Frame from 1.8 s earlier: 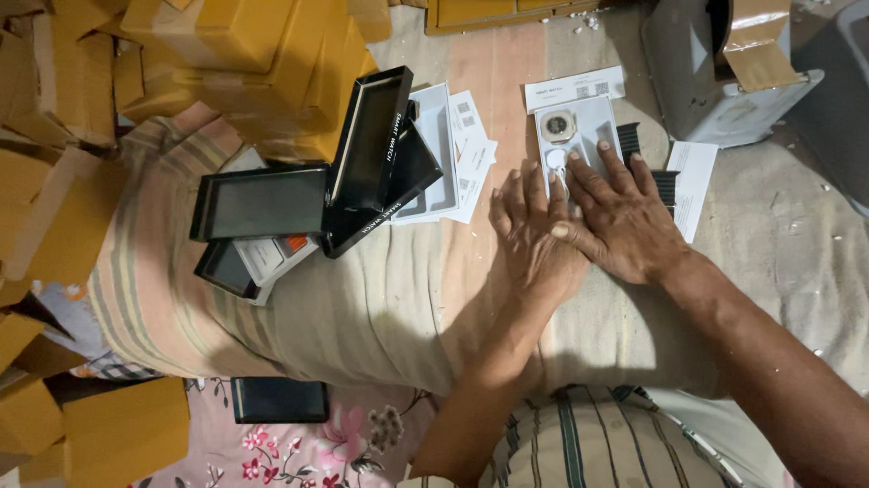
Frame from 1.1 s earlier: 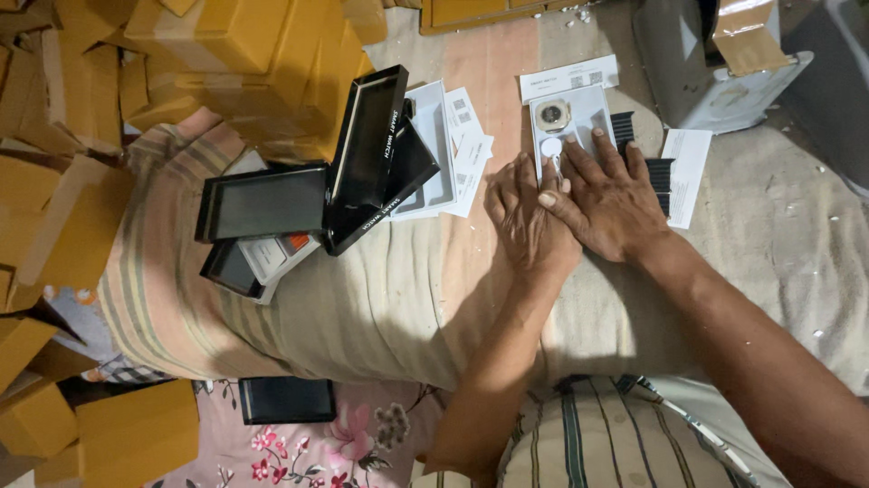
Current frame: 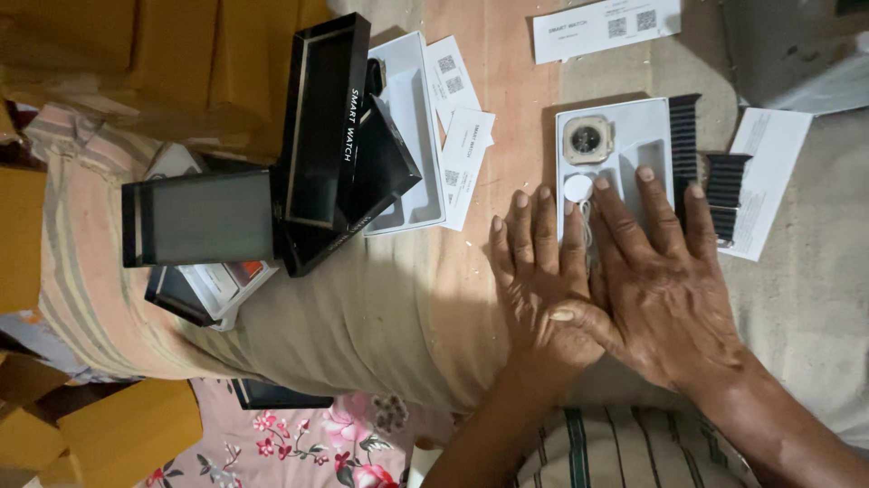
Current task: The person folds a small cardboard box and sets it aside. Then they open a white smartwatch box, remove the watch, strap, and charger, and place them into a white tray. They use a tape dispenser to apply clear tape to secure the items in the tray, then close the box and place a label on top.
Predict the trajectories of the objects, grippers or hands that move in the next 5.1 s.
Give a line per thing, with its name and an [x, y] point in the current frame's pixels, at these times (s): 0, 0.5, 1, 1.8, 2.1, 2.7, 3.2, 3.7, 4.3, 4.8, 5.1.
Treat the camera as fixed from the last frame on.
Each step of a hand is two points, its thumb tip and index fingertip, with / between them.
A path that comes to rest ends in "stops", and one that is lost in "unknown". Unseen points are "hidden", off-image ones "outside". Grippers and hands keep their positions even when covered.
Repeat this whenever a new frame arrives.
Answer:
white tray with smartwatch and charger: [616, 187] [616, 187] [616, 187] [616, 187] [616, 187] [616, 187] [611, 175] [577, 191] [571, 184] stops
long black ribbed watch strap: [684, 156] [684, 156] [684, 156] [684, 156] [684, 156] [684, 156] [684, 156] [684, 156] [684, 156] [666, 133] [697, 185]
short black watch strap with buckle: [724, 198] [724, 198] [724, 198] [724, 198] [724, 198] [724, 198] [724, 198] [707, 163] [712, 164] [770, 198] [832, 199]
left hand: [609, 266]/[569, 206] [611, 270]/[570, 203] [596, 248]/[568, 191] [598, 276]/[569, 228] [582, 282]/[562, 219] [630, 247]/[591, 179] [672, 240]/[580, 151] [630, 253]/[578, 197] [648, 235]/[634, 212] [679, 164]/[655, 122] [694, 227]/[658, 186]
right hand: [554, 308]/[599, 207] [554, 315]/[594, 214] [572, 331]/[602, 254] [565, 313]/[603, 227] [571, 312]/[607, 223] [601, 301]/[633, 248] [730, 236]/[736, 219] [661, 170]/[730, 144] [685, 174]/[712, 147] [738, 191]/[762, 169] [798, 191]/[816, 174]

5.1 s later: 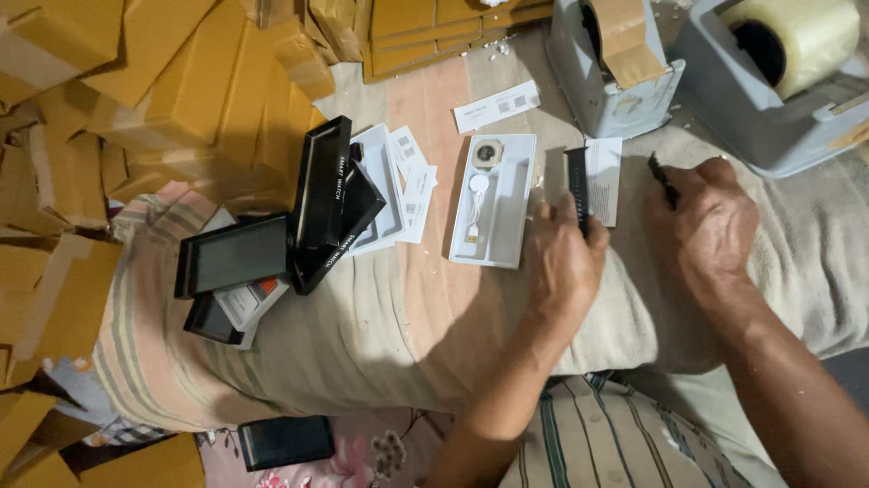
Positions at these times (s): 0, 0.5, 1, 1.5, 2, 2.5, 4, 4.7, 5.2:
long black ribbed watch strap: [578, 188] [610, 199] [628, 195] [630, 195] [668, 190] stops
short black watch strap with buckle: [664, 183] [654, 192] [633, 205] [641, 206] [674, 213] stops
piece of clear tape: hidden hidden hidden hidden hidden hidden [792, 109] [847, 118] [847, 115]
left hand: [592, 223]/[564, 200] [627, 230]/[599, 205] [619, 230]/[616, 218] [628, 234]/[629, 218] [620, 215]/[606, 200] [595, 212]/[586, 200] [786, 36]/[731, 116] [787, 72]/[770, 116] [785, 71]/[763, 129]
right hand: [656, 188]/[665, 176] [652, 212]/[673, 196] [647, 204]/[652, 202] [646, 203]/[652, 200] [673, 196]/[694, 188] [667, 198]/[691, 192] [837, 103]/[817, 99] outside outside

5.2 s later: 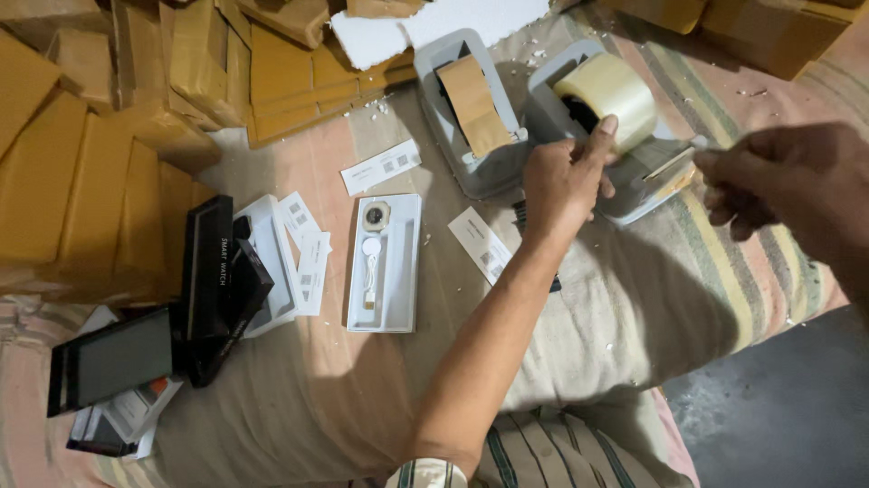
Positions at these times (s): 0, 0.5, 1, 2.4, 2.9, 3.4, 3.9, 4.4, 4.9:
white tray with smartwatch and charger: [383, 262] [383, 262] [383, 262] [406, 244] [430, 258] [436, 254] [438, 253] [446, 247] [440, 245]
piece of clear tape: [672, 157] [686, 208] [688, 209] [468, 263] [450, 262] [444, 262] [438, 268] [444, 259] [441, 255]
left hand: [616, 125]/[615, 169] [616, 183]/[619, 204] [687, 178]/[687, 186] [443, 300]/[386, 269] [487, 314]/[407, 287] [488, 316]/[411, 287] [488, 322]/[411, 285] [512, 322]/[435, 260] [512, 311]/[438, 256]
right hand: [701, 157]/[710, 185] [712, 198]/[708, 217] [704, 205]/[704, 193] [486, 258]/[479, 232] [463, 265]/[477, 224] [455, 262]/[476, 217] [451, 267]/[481, 218] [484, 253]/[475, 240] [466, 235]/[472, 205]

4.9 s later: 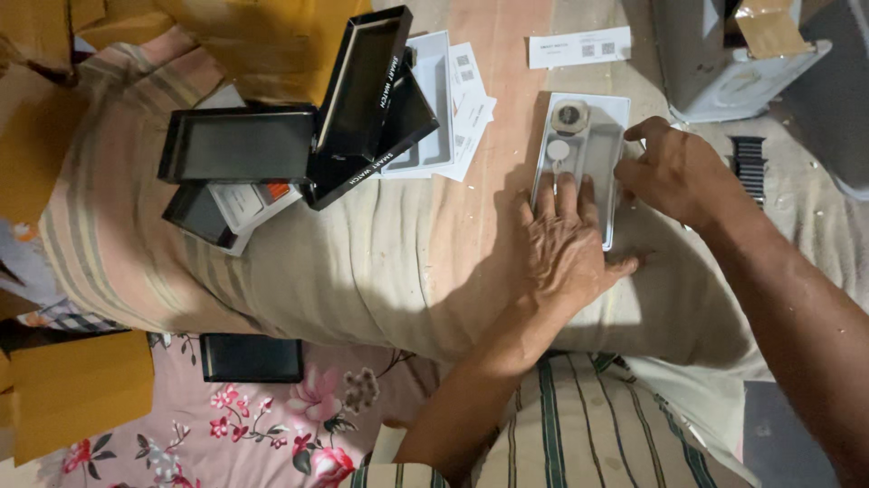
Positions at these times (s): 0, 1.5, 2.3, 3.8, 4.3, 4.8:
long black ribbed watch strap: [750, 179] [750, 179] [750, 179] [607, 189] [599, 190] [596, 192]
short black watch strap with buckle: [751, 197] [751, 197] [751, 197] [602, 215] [600, 212] [597, 208]
left hand: [640, 263]/[581, 178] [606, 207]/[587, 184] [609, 214]/[581, 199] [580, 189]/[572, 197] [587, 194]/[581, 187] [586, 196]/[580, 192]
right hand: [625, 167]/[635, 139] [600, 104]/[620, 102] [626, 192]/[609, 185] [605, 188]/[623, 188] [599, 197]/[611, 190] [621, 206]/[614, 184]

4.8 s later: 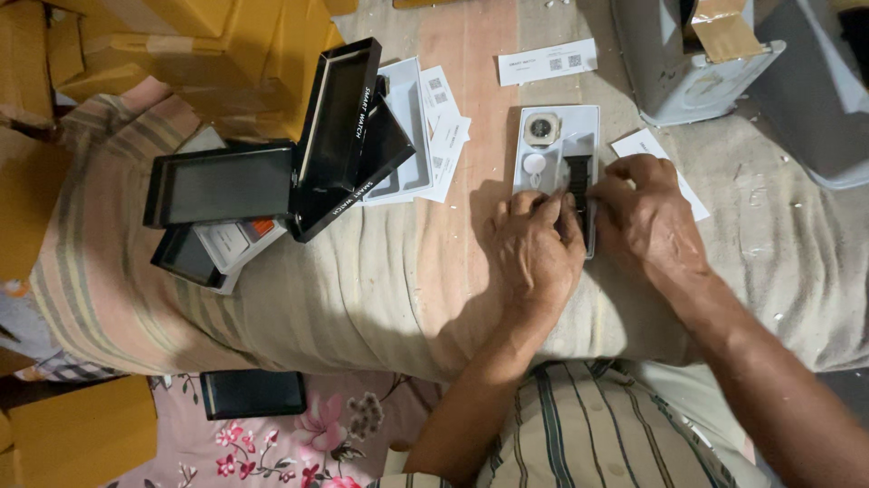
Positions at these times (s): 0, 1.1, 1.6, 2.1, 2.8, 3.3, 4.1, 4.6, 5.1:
left hand: [568, 205]/[562, 200] [568, 200]/[560, 203] [576, 200]/[568, 180] [563, 215]/[569, 183] [573, 222]/[574, 170] [565, 216]/[576, 193] [551, 239]/[573, 205] [560, 234]/[572, 211] [565, 235]/[570, 207]
right hand: [604, 211]/[595, 190] [586, 224]/[589, 200] [582, 228]/[587, 205] [586, 230]/[580, 204] [585, 221]/[607, 211] [589, 226]/[608, 217] [591, 222]/[607, 214] [588, 224]/[608, 214] [590, 216]/[607, 213]

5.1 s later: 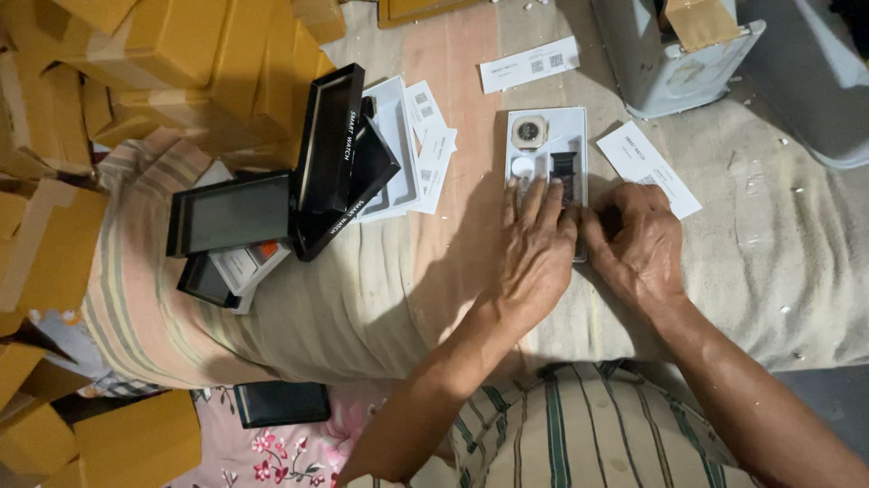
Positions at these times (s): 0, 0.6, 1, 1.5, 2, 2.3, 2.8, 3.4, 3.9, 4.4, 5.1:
left hand: [564, 235]/[568, 206] [600, 271]/[568, 185] [592, 236]/[565, 167] [580, 235]/[567, 168] [584, 251]/[568, 182] [582, 274]/[571, 199] [585, 276]/[557, 201] [594, 279]/[561, 220] [581, 269]/[566, 181] [574, 244]/[565, 173] [603, 224]/[571, 193]
right hand: [587, 214]/[604, 210] [613, 203]/[617, 208] [601, 206]/[611, 219] [596, 212]/[607, 224] [617, 196]/[605, 214] [615, 202]/[606, 220] [610, 197]/[602, 219] [600, 202]/[595, 223] [599, 206]/[595, 227] [593, 208]/[596, 232] [636, 185]/[666, 177]

